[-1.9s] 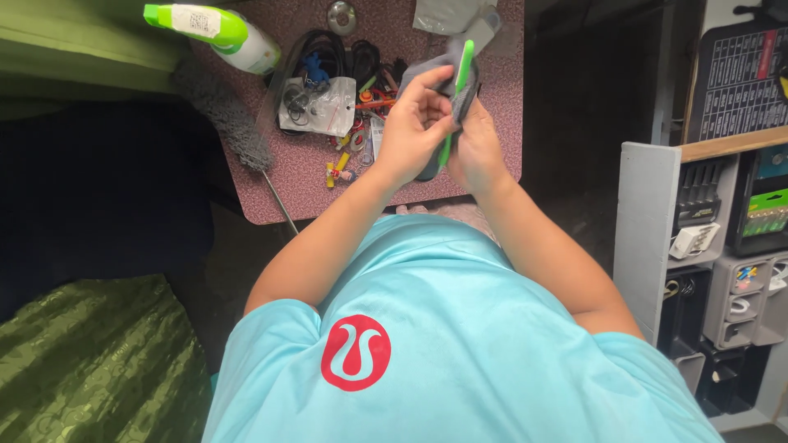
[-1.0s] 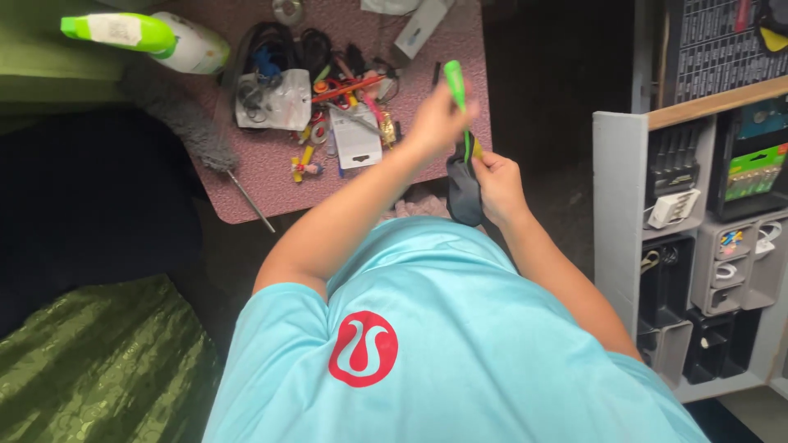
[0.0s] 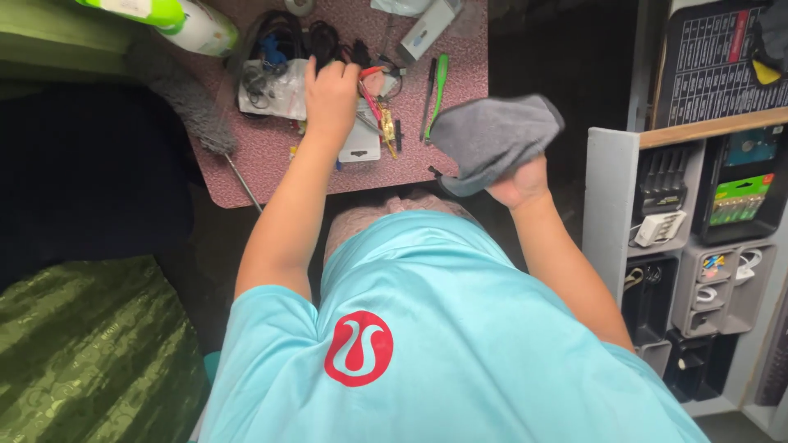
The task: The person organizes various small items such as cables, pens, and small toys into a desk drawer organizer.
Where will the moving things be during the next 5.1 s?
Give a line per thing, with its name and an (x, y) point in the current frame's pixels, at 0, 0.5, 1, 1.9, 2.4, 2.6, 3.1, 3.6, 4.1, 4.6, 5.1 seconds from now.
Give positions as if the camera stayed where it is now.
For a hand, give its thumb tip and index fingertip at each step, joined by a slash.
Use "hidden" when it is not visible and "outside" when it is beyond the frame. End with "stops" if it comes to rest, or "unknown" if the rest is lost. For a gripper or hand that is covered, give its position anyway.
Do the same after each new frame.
gray and yellow cloth: (495, 139) (433, 69) (423, 116) (492, 171) (488, 150) (493, 117) (455, 90) (447, 122) (440, 117) (449, 139) (475, 182)
orange-red pen: (368, 71) (434, 116) (415, 70) (437, 83) stops
pink pen: (385, 85) (385, 85) (385, 85) (385, 85) (387, 83) (358, 51) (357, 109) (390, 88) (427, 184) (450, 172) (471, 161)
left hand: (355, 82)/(359, 70) (430, 130)/(423, 114) (407, 86)/(398, 61) (432, 74)/(426, 62) (376, 80)/(379, 70) (361, 68)/(357, 56) (353, 116)/(367, 109) (403, 106)/(395, 85) (442, 161)/(446, 154) (441, 150)/(444, 137) (457, 141)/(458, 143)
right hand: (527, 124)/(488, 113) (471, 44)/(447, 40) (439, 78)/(412, 85) (514, 162)/(496, 149) (505, 136)/(489, 125) (489, 108)/(497, 91) (447, 103)/(457, 100) (454, 135)/(444, 122) (457, 118)/(444, 103) (456, 145)/(437, 140) (495, 168)/(472, 168)

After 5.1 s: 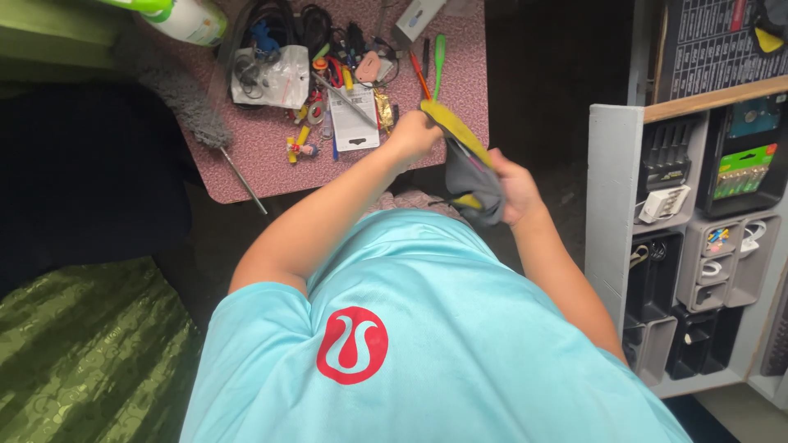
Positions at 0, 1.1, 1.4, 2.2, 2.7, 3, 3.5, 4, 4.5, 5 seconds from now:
gray and yellow cloth: (469, 170) (468, 108) (494, 127) (486, 62) (446, 105) (466, 147) (493, 168) (500, 170) (484, 150) (431, 93)
pink pen: (462, 148) (424, 82) stops
silver-gray pen: (345, 101) (345, 101) (367, 104) (433, 112) (473, 42) (448, 82) (446, 60) (447, 65) (447, 65) hidden
clear pen with blue cap: hidden hidden hidden hidden hidden hidden hidden hidden (365, 15) (463, 38)
left hand: (449, 128)/(451, 130) (397, 100)/(400, 89) (346, 118)/(352, 114) (425, 131)/(430, 116) (439, 121)/(430, 123) (456, 103)/(452, 92) (441, 78)/(434, 75) (371, 21)/(356, 7) (363, 70)/(365, 51) (430, 142)/(424, 114)
right hand: (489, 154)/(465, 155) (492, 93)/(467, 87) (546, 119)/(512, 101) (518, 45)/(494, 35) (462, 94)/(451, 85) (468, 124)/(459, 129) (503, 156)/(491, 161) (514, 154)/(496, 151) (500, 135)/(478, 130) (462, 49)/(442, 50)

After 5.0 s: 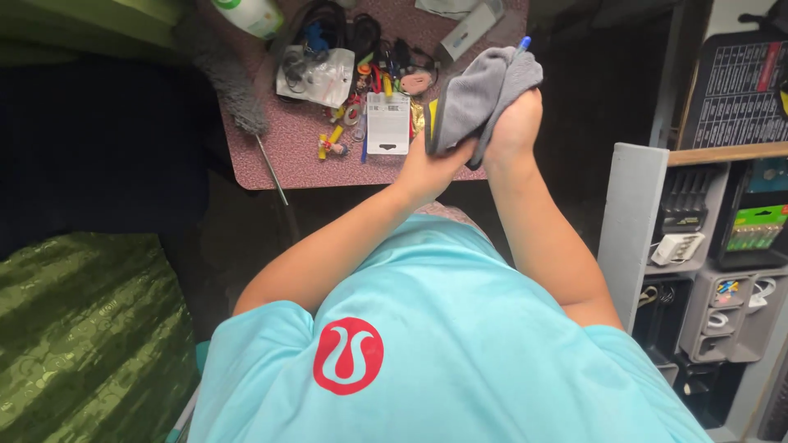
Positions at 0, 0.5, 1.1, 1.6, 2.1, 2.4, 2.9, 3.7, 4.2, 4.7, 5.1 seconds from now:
gray and yellow cloth: (483, 96) (455, 123) (542, 173) (511, 156) (487, 153) (449, 148) (405, 116) (437, 117) (448, 125) (463, 122) (488, 165)
clear pen with blue cap: (522, 48) (492, 84) (460, 94) (486, 89) stops
purple pen: hidden hidden hidden (360, 125) (351, 107) (349, 86) (366, 62) (407, 74) (433, 106) (445, 100) (475, 67)
left hand: (472, 144)/(471, 116) (443, 151)/(445, 136) (435, 122)/(435, 113) (461, 117)/(449, 110) (350, 123)/(348, 108) (351, 132)/(346, 116) (363, 102)/(362, 87) (385, 60)/(387, 44) (417, 93)/(417, 82) (456, 120)/(457, 101) (480, 42)/(476, 32)
right hand: (519, 59)/(501, 56) (466, 127)/(457, 119) (538, 160)/(521, 149) (540, 142)/(515, 129) (521, 136)/(489, 125) (471, 142)/(444, 134) (397, 121)/(383, 107) (431, 114)/(418, 98) (451, 118)/(437, 103) (461, 111)/(454, 84) (499, 155)/(489, 156)

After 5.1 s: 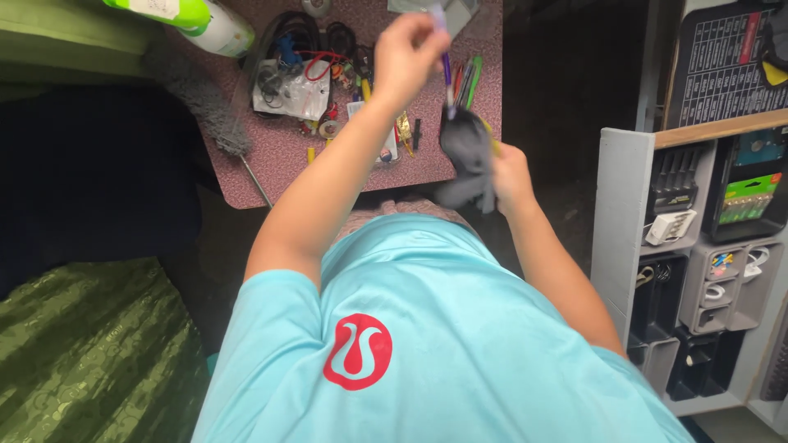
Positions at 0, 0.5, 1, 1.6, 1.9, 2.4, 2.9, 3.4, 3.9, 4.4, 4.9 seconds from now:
gray and yellow cloth: (468, 160) (495, 144) (484, 141) (481, 142) (475, 141) (469, 142) (439, 102) (525, 80) (544, 143) (485, 136) (462, 92)
purple pen: (445, 62) (451, 69) (434, 78) stops
translucent white pen: hidden hidden hidden (355, 115) (355, 115) (363, 108) (463, 68) (445, 107) (457, 76) (436, 76) (436, 76)
blue pen: (341, 146) (341, 146) (341, 146) (341, 146) (341, 146) (341, 146) (341, 146) (341, 146) (341, 146) (340, 107) (470, 88)
white packaging card: (373, 133) (373, 133) (369, 119) (326, 54) (288, 36) stops
white plastic pouch: (292, 87) (292, 87) (292, 87) (250, 66) (226, 59) stops
left hand: (446, 37)/(442, 26) (447, 86)/(437, 67) (371, 116)/(337, 85) (310, 37)/(298, 30) (322, 69)/(301, 55) (358, 139)/(350, 131) (433, 152)/(436, 140) (422, 135)/(422, 125) (445, 112)/(432, 99) (348, 133)/(342, 121) (445, 143)/(447, 132)
right hand: (478, 149)/(468, 151) (518, 122)/(492, 115) (505, 118)/(477, 113) (501, 118)/(475, 114) (499, 119)/(473, 112) (495, 121)/(467, 112) (447, 108)/(439, 92) (552, 84)/(541, 76) (579, 142)/(555, 124) (512, 134)/(482, 120) (460, 109)/(456, 101)

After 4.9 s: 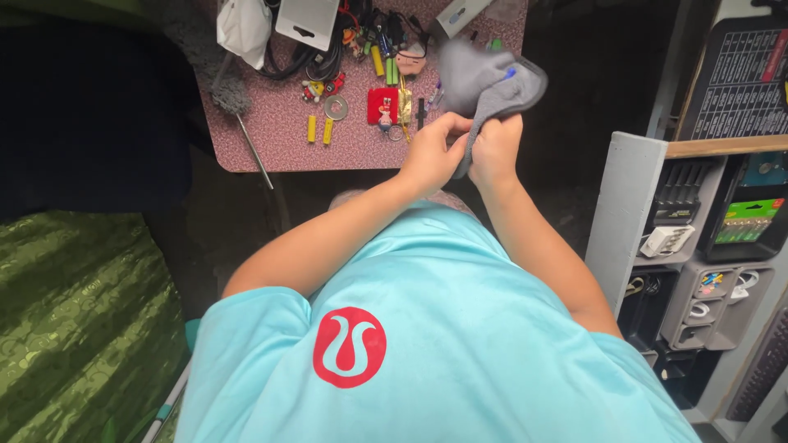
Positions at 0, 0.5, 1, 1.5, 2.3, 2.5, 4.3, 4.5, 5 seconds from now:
gray and yellow cloth: (489, 86) (434, 93) (350, 89) stops
green flexible stick: (496, 46) (496, 46) (484, 79) (475, 51) (520, 90) (574, 139) outside outside (738, 361)
purple pen: (462, 69) (462, 69) (462, 69) (456, 49) (502, 77) (564, 120) hidden hidden hidden
blue pen: (506, 76) (399, 183) (452, 63) (462, 54) (506, 85) (565, 128) outside outside hidden
left hand: (467, 135)/(470, 124) (391, 196)/(397, 184) (437, 100)/(433, 82) (445, 82)/(438, 69) (475, 119)/(487, 85) (523, 156)/(550, 130) outside outside outside
right hand: (486, 102)/(483, 94) (448, 72)/(435, 74) (478, 90)/(491, 76) (443, 74)/(454, 72) (484, 97)/(480, 89) (530, 126)/(529, 114) outside outside outside

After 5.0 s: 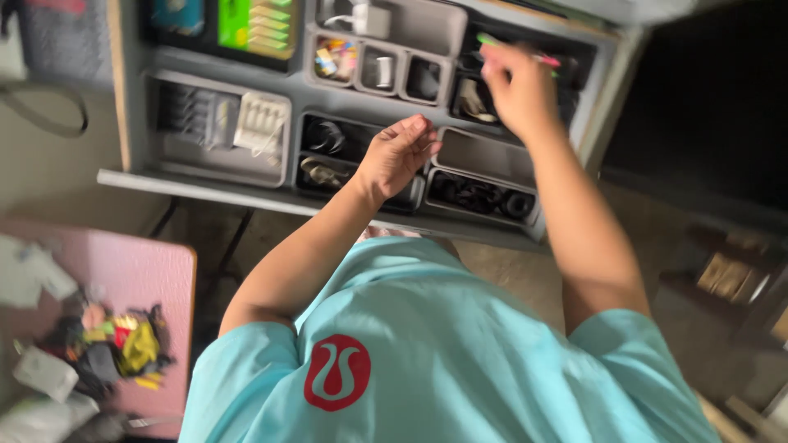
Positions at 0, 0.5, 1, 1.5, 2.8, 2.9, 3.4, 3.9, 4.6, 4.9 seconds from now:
gray and yellow cloth: (126, 353) (126, 353) outside outside outside outside outside outside outside outside
small pale pink case: (94, 316) (94, 316) (94, 316) outside outside outside outside outside outside outside
left hand: (415, 124)/(422, 123) (266, 330)/(275, 316) outside outside outside outside outside outside outside outside
right hand: (481, 75)/(478, 56) (303, 318)/(284, 311) outside outside outside outside outside outside outside outside

